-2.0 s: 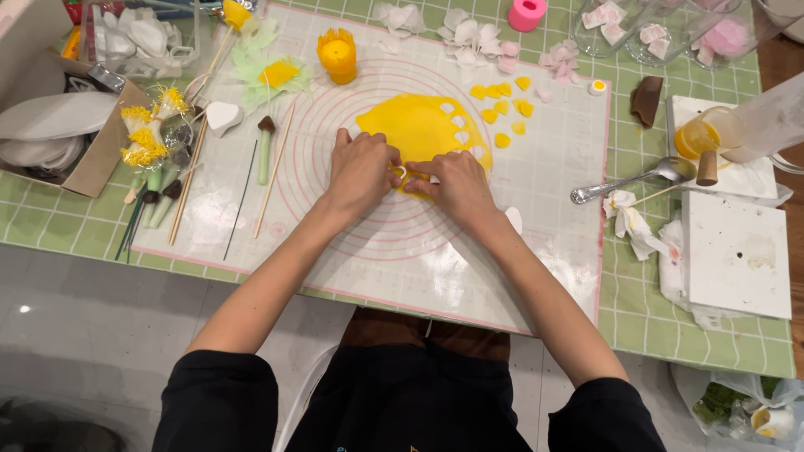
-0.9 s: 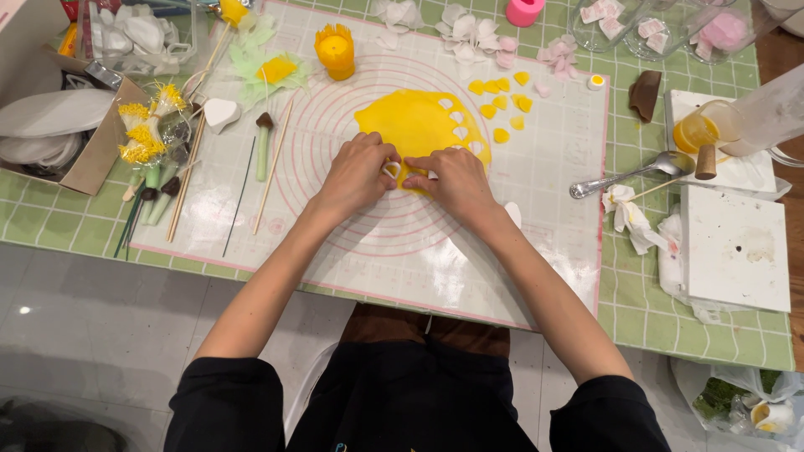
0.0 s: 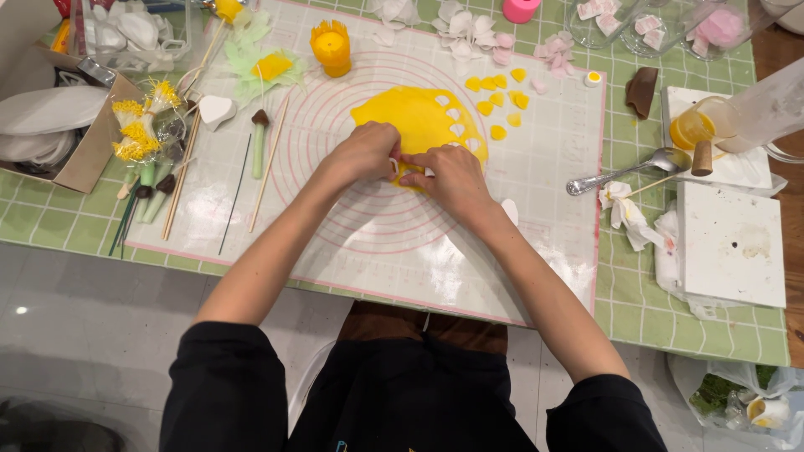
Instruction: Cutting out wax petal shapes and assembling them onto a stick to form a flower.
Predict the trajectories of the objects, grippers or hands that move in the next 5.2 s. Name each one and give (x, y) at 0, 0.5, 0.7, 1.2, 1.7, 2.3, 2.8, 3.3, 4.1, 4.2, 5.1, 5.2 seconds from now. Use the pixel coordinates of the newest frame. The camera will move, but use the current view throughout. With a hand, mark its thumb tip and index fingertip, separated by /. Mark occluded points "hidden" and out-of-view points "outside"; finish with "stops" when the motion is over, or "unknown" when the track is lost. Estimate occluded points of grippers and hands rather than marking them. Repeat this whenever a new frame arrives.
small white petal cutter ring: (393, 164) (391, 167) (393, 165) (394, 166) (394, 166) (397, 163) (398, 163) (398, 161) (424, 132) (449, 122) (532, 141) (528, 143)
white petal mold, lower half: hidden hidden hidden hidden hidden hidden hidden (440, 166) (465, 157) (489, 150) (570, 164) (574, 162)
left hand: (391, 175)/(391, 157) (391, 164)/(400, 155) (390, 166)/(393, 147) (393, 180)/(400, 160) (394, 173)/(393, 160) (397, 174)/(386, 141) (398, 181)/(381, 157) (399, 174)/(397, 159) (423, 138)/(422, 131) (443, 124)/(447, 115) (526, 139)/(529, 136) (521, 144)/(526, 138)
right hand: (403, 184)/(401, 160) (403, 184)/(405, 161) (403, 184)/(406, 161) (403, 183)/(404, 159) (405, 184)/(404, 166) (416, 182)/(418, 183) (416, 188)/(423, 189) (415, 172)/(412, 147) (429, 159)/(432, 121) (453, 144)/(459, 106) (541, 145)/(536, 139) (546, 146)/(537, 148)

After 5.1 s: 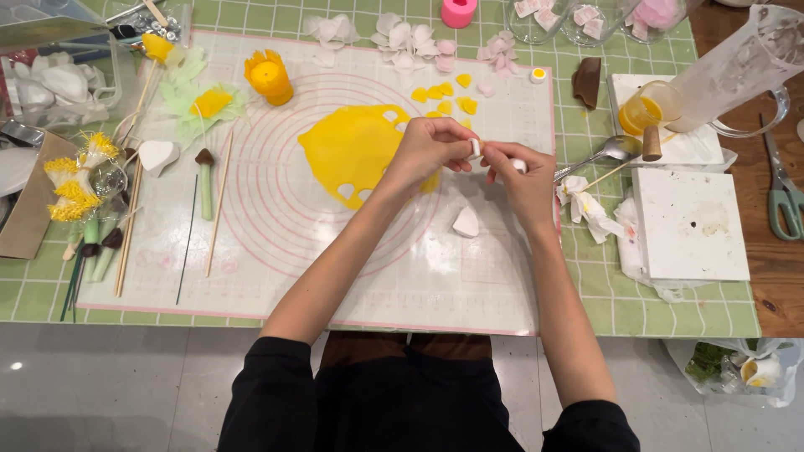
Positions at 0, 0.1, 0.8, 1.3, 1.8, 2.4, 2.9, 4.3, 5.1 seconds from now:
small white petal cutter ring: (475, 149) (473, 151) (478, 193) stops
white petal mold, lower half: (518, 166) (522, 164) (511, 166) (500, 146) (493, 143) (508, 135) (500, 144) (508, 157) (494, 144)
white petal mold, upper half: (466, 222) (466, 222) (466, 222) (466, 222) (466, 222) (463, 221) (495, 142) (505, 153) (481, 139)
yellow wax petal: hidden (483, 148) (493, 133) (496, 148) (494, 144) (509, 135) hidden hidden (491, 148)
left hand: (471, 146)/(475, 142) (469, 151)/(474, 144) (489, 137)/(487, 135) (490, 146)/(485, 142) (492, 140)/(480, 129) (457, 241)/(476, 214) (503, 164)/(497, 128) (510, 147)/(507, 144) (487, 139)/(482, 118)
right hand: (486, 151)/(481, 145) (492, 151)/(485, 154) (537, 130)/(500, 130) (517, 136)/(494, 125) (509, 138)/(490, 121) (527, 135)/(506, 123) (526, 135)/(495, 131) (516, 151)/(501, 145) (507, 140)/(492, 126)

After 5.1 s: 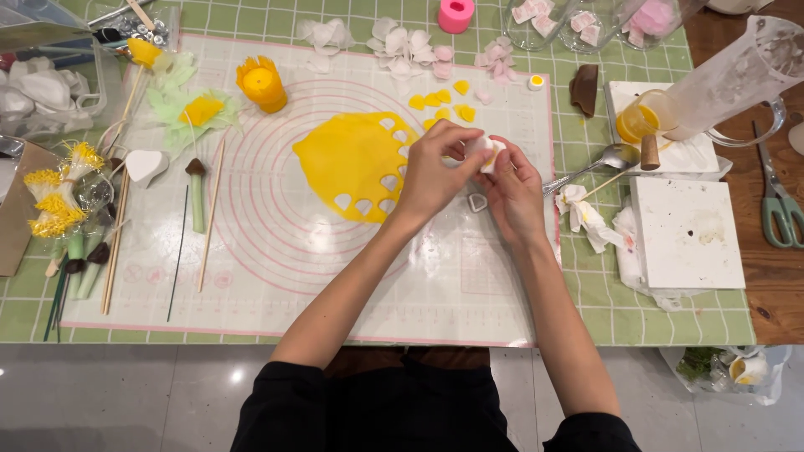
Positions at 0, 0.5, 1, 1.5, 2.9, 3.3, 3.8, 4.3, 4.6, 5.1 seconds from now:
white petal mold, lower half: (494, 156) (510, 153) (498, 165) (505, 181) (517, 164) stops
white petal mold, upper half: (480, 151) (479, 224) stops
yellow wax petal: (490, 159) (510, 153) (489, 163) (473, 159) (204, 125) hidden hidden hidden hidden hidden
small round white mold: (536, 83) (536, 83) (536, 83) (536, 83) (536, 83) (536, 83) (536, 83) (529, 95) (444, 138) (434, 154)
yellow wax petal: (536, 80) (536, 80) (536, 80) (536, 80) (536, 80) (536, 80) (536, 80) (526, 95) (445, 138) (436, 155)
left hand: (488, 153)/(482, 131) (487, 179)/(485, 172) (486, 168)/(480, 154) (466, 160)/(464, 158) (197, 120)/(194, 112) (215, 211)/(199, 212) (351, 167)/(342, 163) (434, 162)/(427, 159) (422, 128)/(430, 130) (421, 148)/(426, 157)
right hand: (507, 152)/(491, 137) (536, 150)/(509, 139) (510, 157)/(495, 157) (484, 165)/(476, 157) (509, 167)/(520, 147) (482, 168)/(488, 149) (529, 100)/(546, 78) (525, 96)/(540, 83) (453, 144)/(450, 130) (444, 163)/(436, 148)

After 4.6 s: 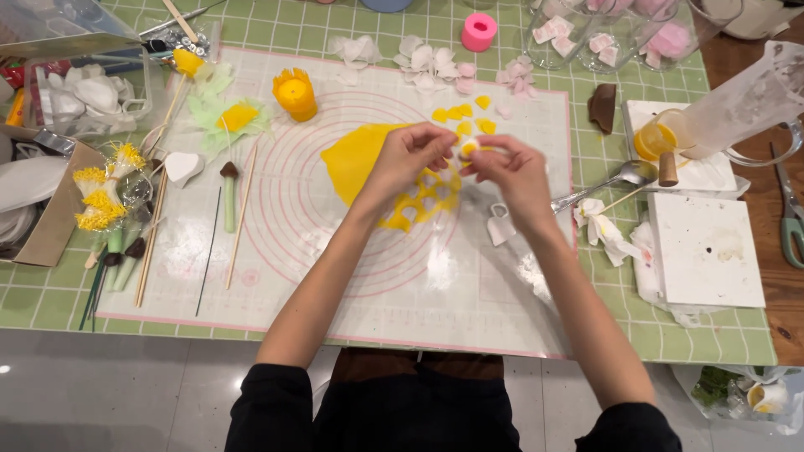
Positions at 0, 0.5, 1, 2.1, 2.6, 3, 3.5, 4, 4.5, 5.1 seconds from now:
small round white mold: (469, 149) (459, 164) (460, 174) (465, 170) (470, 164) (503, 131) (534, 125) stops
yellow wax petal: (469, 149) (459, 164) (460, 173) (465, 171) (468, 162) (443, 142) (448, 143) (449, 140) (482, 143) (479, 157)
thin wooden skewer: (242, 213) (242, 213) (242, 213) (242, 213) (242, 213) (242, 213) (242, 213) (242, 213) (299, 200) (394, 178)
left hand: (448, 139)/(454, 142) (446, 158)/(451, 166) (446, 162)/(456, 172) (455, 164)/(461, 166) (463, 170)/(464, 155) (427, 149)/(435, 147) (431, 148)/(440, 148) (286, 137)/(290, 128) (269, 150)/(265, 152) (450, 167)/(445, 164)
right hand: (476, 155)/(473, 142) (468, 173)/(459, 159) (469, 183)/(463, 168) (475, 177)/(468, 166) (480, 170)/(469, 167) (513, 133)/(511, 131) (468, 152)/(464, 117) (456, 150)/(451, 137) (496, 145)/(480, 138) (487, 165)/(474, 151)

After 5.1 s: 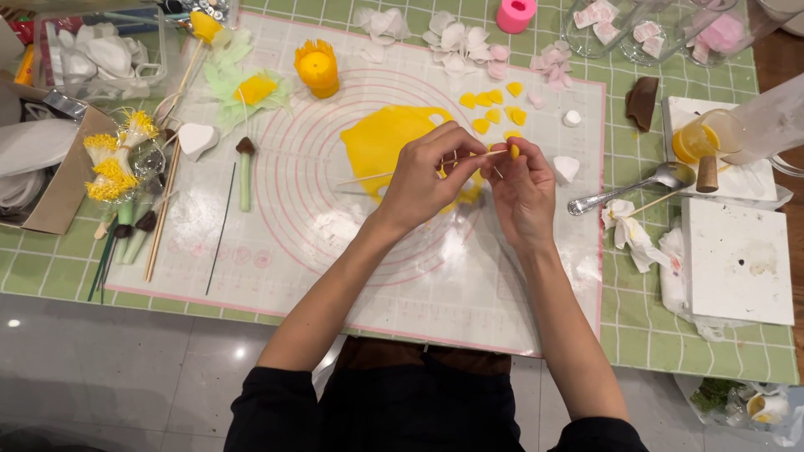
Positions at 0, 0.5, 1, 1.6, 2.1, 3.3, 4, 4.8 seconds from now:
yellow wax petal: (515, 151) (512, 149) (510, 150) (507, 153) (504, 154) (496, 157) (401, 142) (313, 129)
thin wooden skewer: (422, 167) (418, 165) (417, 164) (413, 163) (413, 163) (411, 171) (215, 191) (260, 187)
left hand: (485, 160)/(480, 156) (486, 161)/(482, 157) (484, 161)/(481, 156) (482, 160)/(479, 157) (482, 162)/(479, 157) (478, 161)/(480, 159) (287, 121)/(277, 115) (373, 128)/(370, 118)
right hand: (522, 160)/(509, 143) (522, 158)/(508, 139) (517, 158)/(508, 137) (512, 161)/(505, 140) (508, 163)/(500, 142) (500, 166)/(494, 147) (535, 161)/(529, 147) outside

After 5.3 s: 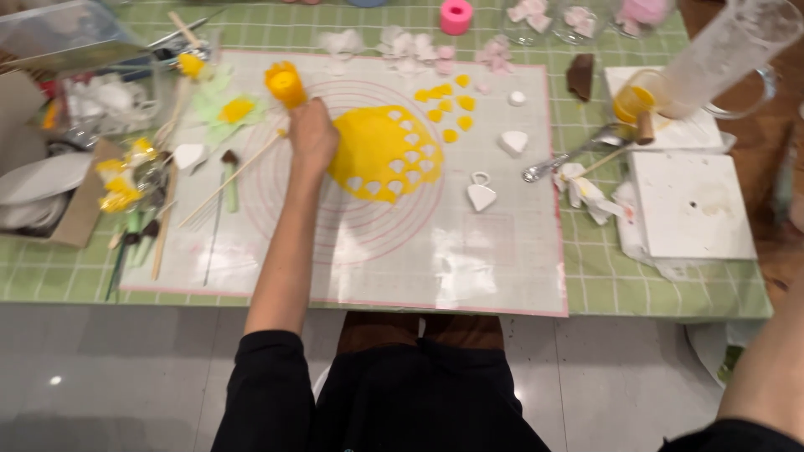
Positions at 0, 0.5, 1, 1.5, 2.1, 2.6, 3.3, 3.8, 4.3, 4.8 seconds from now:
green-handled scissors: (754, 185) (725, 211) (431, 188) (368, 228) (335, 203) (333, 187) (341, 184) (347, 148) (376, 173) (403, 233)
triangular yellow wax piece: hidden hidden hidden hidden hidden hidden hidden (343, 122) (278, 75) (290, 126)
left hand: (319, 123)/(320, 114) (319, 121)/(318, 108) (322, 112)/(318, 99) (334, 118)/(326, 113) (347, 108)/(335, 118) (344, 110)/(333, 121) (345, 107)/(339, 117) (346, 106)/(341, 117) (273, 73)/(279, 82) (289, 130)/(280, 115)

